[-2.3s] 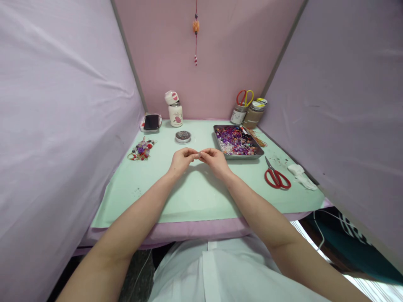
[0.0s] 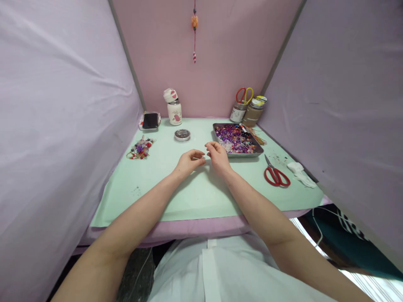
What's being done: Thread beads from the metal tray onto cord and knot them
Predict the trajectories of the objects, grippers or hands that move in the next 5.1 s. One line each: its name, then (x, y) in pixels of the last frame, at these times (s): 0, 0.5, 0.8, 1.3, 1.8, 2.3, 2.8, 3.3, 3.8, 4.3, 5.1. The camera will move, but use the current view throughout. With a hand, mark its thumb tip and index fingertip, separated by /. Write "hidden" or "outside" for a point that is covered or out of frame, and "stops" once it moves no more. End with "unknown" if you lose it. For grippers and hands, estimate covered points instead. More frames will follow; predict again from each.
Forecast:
thin clear cord with small beads: (206, 155) (204, 156) (202, 155) (198, 152) stops
left hand: (207, 160)/(204, 156) (204, 153)/(202, 155) (201, 151)/(199, 152) (196, 149)/(194, 150) (196, 149)/(193, 150) (196, 149)/(195, 150) (196, 148)/(194, 149) (197, 149)/(195, 150) (198, 150)/(197, 150) (199, 152)/(194, 148) (199, 152)/(196, 150)
right hand: (207, 144)/(207, 147) (210, 141)/(206, 143) (202, 147)/(202, 148) (201, 149)/(201, 150) (201, 150)/(201, 152) (202, 151)/(201, 153) (203, 153)/(200, 156) (204, 154)/(202, 158) (203, 154)/(201, 157) (200, 153)/(201, 154) (200, 152)/(203, 148)

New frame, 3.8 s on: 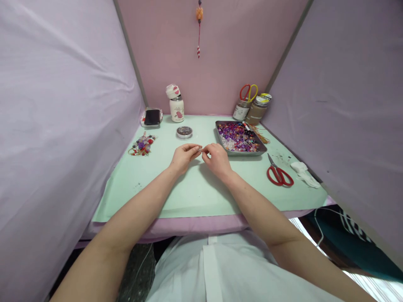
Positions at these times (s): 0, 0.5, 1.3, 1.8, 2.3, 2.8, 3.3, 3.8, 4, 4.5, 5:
left hand: (201, 147)/(199, 148) (202, 150)/(196, 145) (201, 150)/(198, 148) (198, 148)/(197, 149) (192, 144)/(188, 140) (201, 150)/(202, 150) (200, 148)/(199, 149) (203, 151)/(203, 153) (203, 149)/(201, 150) (201, 147)/(200, 146) (203, 152)/(200, 152)
right hand: (205, 152)/(203, 155) (203, 150)/(203, 152) (202, 150)/(205, 146) (198, 152)/(201, 151) (201, 152)/(203, 152) (202, 151)/(204, 152) (199, 154)/(202, 153) (203, 148)/(204, 150) stops

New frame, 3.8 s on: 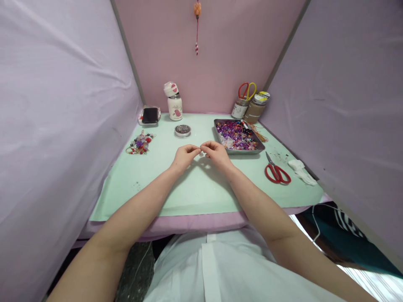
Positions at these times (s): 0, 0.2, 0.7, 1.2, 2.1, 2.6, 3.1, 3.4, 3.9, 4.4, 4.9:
left hand: (202, 149)/(201, 152) (201, 147)/(200, 149) (199, 145)/(198, 144) (201, 150)/(199, 150) (198, 148)/(195, 147) (197, 148)/(193, 148) (198, 147)/(195, 145) (197, 147)/(194, 145) (198, 149)/(197, 148) (195, 144)/(192, 144) (193, 147)/(193, 147)

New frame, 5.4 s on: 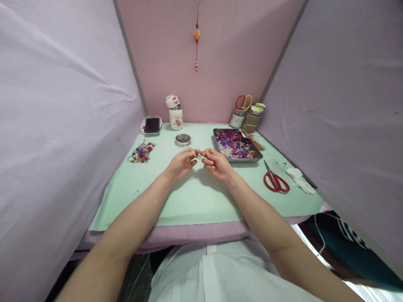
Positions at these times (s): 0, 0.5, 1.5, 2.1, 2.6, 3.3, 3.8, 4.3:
left hand: (196, 153)/(193, 156) (201, 159)/(197, 161) (200, 164)/(200, 164) (200, 157)/(199, 158) (198, 158)/(194, 156) (196, 156)/(194, 154) (198, 156)/(195, 156) (200, 158)/(197, 158)
right hand: (206, 153)/(209, 154) (200, 157)/(205, 158) (200, 159)/(200, 162) (202, 157)/(202, 159) (200, 159)/(201, 160) (197, 161)/(200, 158) (200, 157)/(199, 159) (201, 160)/(201, 161)

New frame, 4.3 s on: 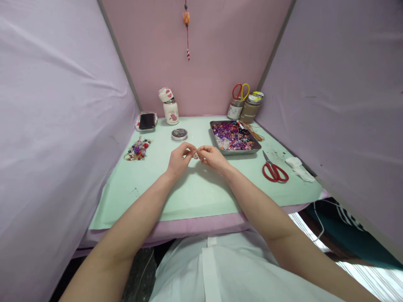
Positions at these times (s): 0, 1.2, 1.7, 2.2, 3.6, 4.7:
left hand: (196, 152)/(193, 152) (194, 148)/(190, 151) (196, 151)/(191, 154) (194, 150)/(193, 151) (194, 152)/(191, 152) (194, 151)/(188, 146)
right hand: (197, 154)/(198, 155) (201, 145)/(205, 145) (197, 149)/(201, 150) (198, 147)/(200, 149) (195, 154)/(197, 157) (196, 151)/(198, 151)

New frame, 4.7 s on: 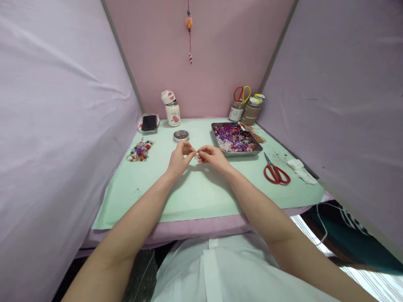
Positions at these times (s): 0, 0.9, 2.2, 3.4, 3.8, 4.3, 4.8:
left hand: (196, 153)/(190, 147) (198, 154)/(194, 150) (190, 148)/(181, 146) (189, 148)/(189, 145) (195, 154)/(197, 154) (194, 154)/(196, 158) (199, 154)/(202, 154)
right hand: (198, 152)/(199, 153) (199, 156)/(200, 156) (200, 151)/(202, 152) (206, 144)/(210, 146) (202, 148)/(205, 149) (198, 152)/(202, 152) (206, 144)/(209, 145)

